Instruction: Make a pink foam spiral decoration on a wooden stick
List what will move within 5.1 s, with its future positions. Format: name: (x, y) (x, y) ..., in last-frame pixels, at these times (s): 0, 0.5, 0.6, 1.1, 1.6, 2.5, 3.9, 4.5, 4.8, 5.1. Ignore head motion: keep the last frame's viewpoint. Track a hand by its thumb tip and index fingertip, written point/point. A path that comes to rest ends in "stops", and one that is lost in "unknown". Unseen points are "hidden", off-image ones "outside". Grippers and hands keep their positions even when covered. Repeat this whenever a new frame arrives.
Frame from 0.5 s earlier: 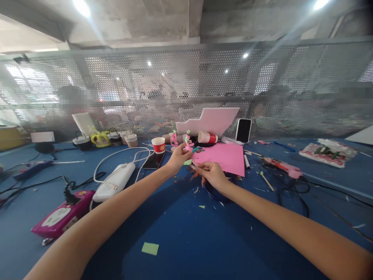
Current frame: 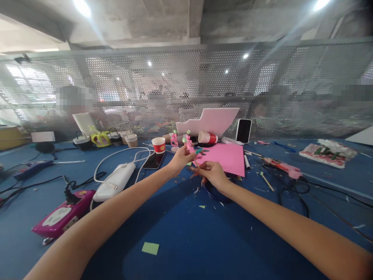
pink foam spiral on a wooden stick: (192, 155) (193, 155) (194, 155) (195, 155) (193, 155) (194, 155) (197, 162) (195, 166) (193, 167) (194, 169)
small teal tool: (198, 152) (199, 152) (199, 153) (200, 158) (198, 155) (201, 155) (196, 155) (188, 153) stops
left hand: (200, 152)/(198, 147) (200, 153)/(198, 148) (199, 155)/(197, 147) (200, 160)/(199, 153) (198, 155)/(198, 148) (198, 156)/(200, 154) (197, 160)/(198, 158) (191, 154)/(191, 152) (189, 154)/(188, 153) (189, 155)/(188, 154)
right hand: (193, 169)/(198, 171) (193, 167)/(198, 170) (195, 165)/(199, 169) (194, 166)/(199, 167) (192, 168)/(198, 170) (192, 170)/(196, 170) (200, 157)/(201, 163) (195, 166)/(201, 171) (193, 173)/(201, 174) (194, 175)/(201, 177)

